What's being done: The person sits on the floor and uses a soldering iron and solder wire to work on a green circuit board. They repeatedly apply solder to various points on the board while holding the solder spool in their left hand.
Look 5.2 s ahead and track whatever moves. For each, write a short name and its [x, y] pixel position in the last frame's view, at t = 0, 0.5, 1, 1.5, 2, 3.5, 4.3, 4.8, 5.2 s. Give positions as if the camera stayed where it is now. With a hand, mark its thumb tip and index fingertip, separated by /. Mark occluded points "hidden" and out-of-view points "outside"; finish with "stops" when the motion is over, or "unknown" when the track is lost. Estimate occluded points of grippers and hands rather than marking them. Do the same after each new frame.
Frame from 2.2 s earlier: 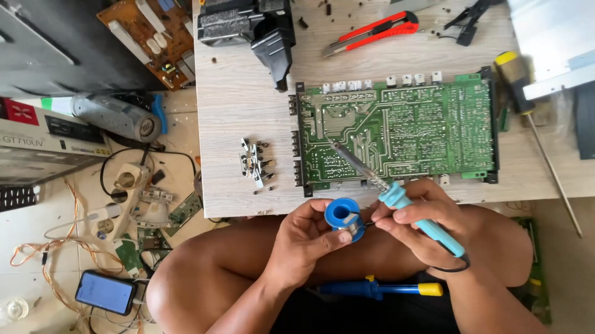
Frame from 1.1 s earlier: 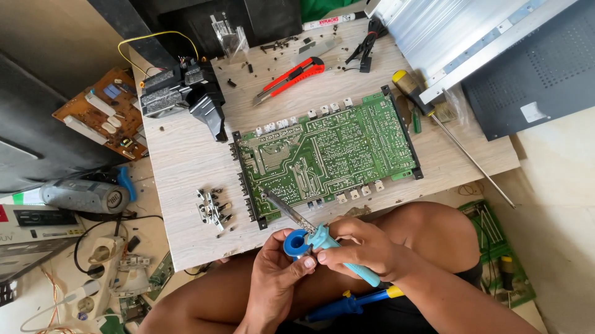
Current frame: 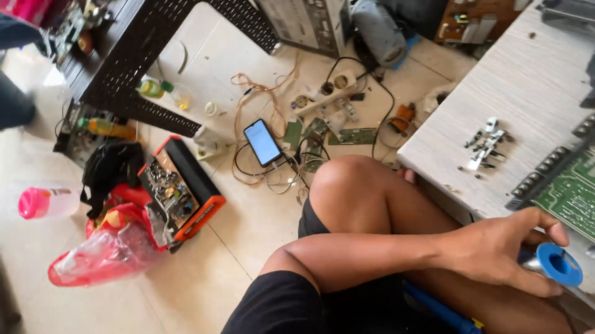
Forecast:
blue solder wire spool: [552, 265] [403, 125] [508, 208] [548, 233] [530, 189] [533, 193] [536, 193] [539, 194] [492, 128]
left hand: [548, 285]/[565, 241] [437, 124]/[418, 113] [541, 234]/[533, 193] [568, 257]/[567, 218] [541, 204]/[534, 167] [543, 206]/[538, 168] [543, 205]/[544, 165] [549, 204]/[548, 164] [514, 140]/[502, 112]

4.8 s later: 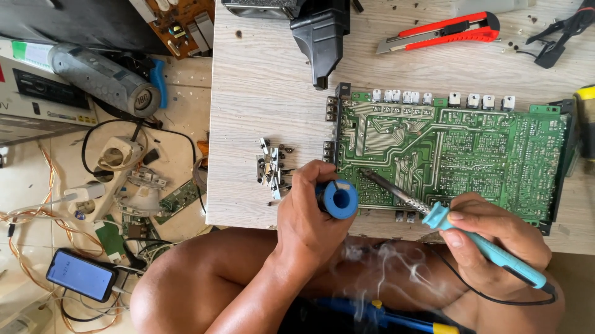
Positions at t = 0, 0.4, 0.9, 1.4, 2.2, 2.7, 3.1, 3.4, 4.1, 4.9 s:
light blue soldering iron: [440, 218] [478, 216] [392, 259] [497, 211] [440, 219] [437, 218] [436, 216] [445, 215] [436, 215] [450, 215]
blue solder wire spool: [337, 199] [239, 192] [215, 228] [313, 221] [328, 206] [327, 205] [328, 201] [322, 199] stops
left hand: [351, 201]/[325, 167] [270, 188]/[234, 171] [247, 223]/[216, 212] [336, 236]/[307, 205] [335, 222]/[322, 185] [334, 221]/[322, 186] [337, 216]/[323, 183] [338, 210]/[319, 182] stops
right hand: [452, 230]/[456, 218] [497, 244]/[507, 225] [428, 298]/[427, 259] [515, 227]/[522, 213] [449, 231]/[455, 216] [445, 230]/[453, 215] [446, 227]/[453, 214] [458, 225]/[466, 212] [447, 224]/[454, 213] [466, 227]/[469, 214]

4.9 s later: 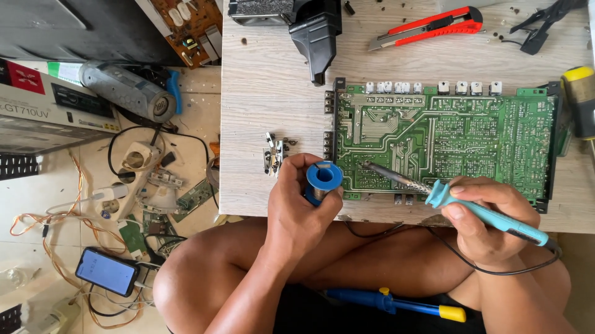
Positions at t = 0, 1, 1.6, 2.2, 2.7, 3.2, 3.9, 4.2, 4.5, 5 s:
light blue soldering iron: [442, 195] [429, 199] [429, 198] [436, 202] [430, 201] [431, 202] [465, 190] outside [326, 202] [422, 290]
blue solder wire spool: [324, 180] [327, 179] [328, 178] [327, 181] [329, 180] [332, 179] [255, 166] [171, 213] [248, 235] [332, 296]
left hand: [336, 190]/[320, 166] [340, 189]/[324, 166] [338, 190]/[326, 166] [342, 191]/[324, 170] [341, 191]/[326, 167] [341, 189]/[328, 166] [285, 165]/[250, 159] [186, 219]/[159, 206] [255, 258]/[249, 211] [342, 330]/[340, 269]
right hand: [457, 204]/[460, 192] [439, 207]/[444, 196] [440, 207]/[446, 196] [447, 212]/[450, 200] [442, 210]/[447, 197] [441, 210]/[445, 197] [494, 205]/[487, 192] outside [350, 238]/[336, 195] [387, 319]/[420, 319]

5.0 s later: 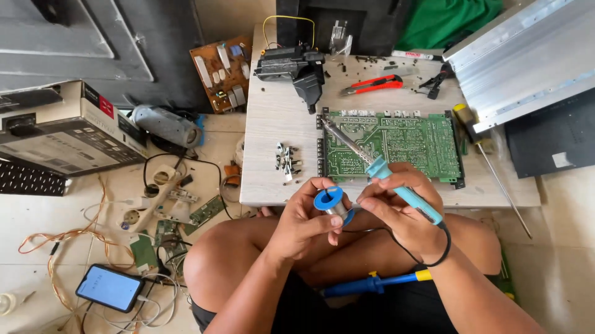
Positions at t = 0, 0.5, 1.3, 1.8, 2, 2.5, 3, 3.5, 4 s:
light blue soldering iron: [380, 171] [407, 158] [423, 182] [419, 182] [416, 183] [413, 184] [412, 183] [413, 184] [432, 181]
blue solder wire spool: [333, 205] [325, 184] [343, 171] [341, 173] [342, 173] [343, 173] [344, 173] [345, 173] [335, 170]
left hand: [341, 222]/[336, 191] [347, 190]/[336, 185] [351, 169]/[341, 164] [346, 179]/[339, 166] [346, 178]/[341, 165] [346, 177]/[341, 166] [346, 176]/[343, 166] [347, 176]/[343, 166] [347, 171]/[334, 165]
right hand: [366, 200]/[382, 185] [393, 180]/[410, 170] [432, 184]/[435, 179] [427, 182]/[429, 179] [425, 185]/[426, 181] [422, 185]/[423, 181] [421, 185]/[421, 180] [422, 186]/[422, 181] [443, 185]/[445, 183]

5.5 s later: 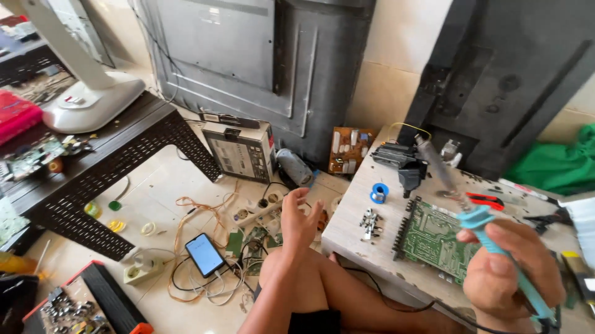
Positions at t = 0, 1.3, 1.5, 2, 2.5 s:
light blue soldering iron: [478, 221] [425, 237] [420, 239] [416, 247] [412, 253]
left hand: [320, 201]/[307, 192] [345, 212]/[356, 193] [327, 206]/[330, 179] [331, 210]/[338, 184] [329, 212]/[341, 187]
right hand: [508, 256]/[492, 229] [441, 244]/[436, 238] [432, 253]/[431, 243] [419, 268]/[428, 253] [413, 272]/[419, 261]

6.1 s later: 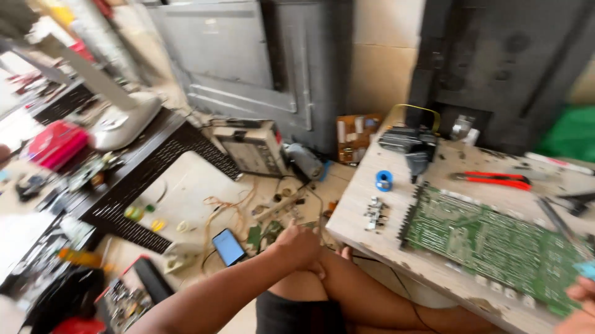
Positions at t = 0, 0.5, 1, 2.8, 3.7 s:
left hand: [324, 279]/[316, 239] [324, 279]/[315, 255] [319, 281]/[305, 250] outside [372, 225]/[368, 209]

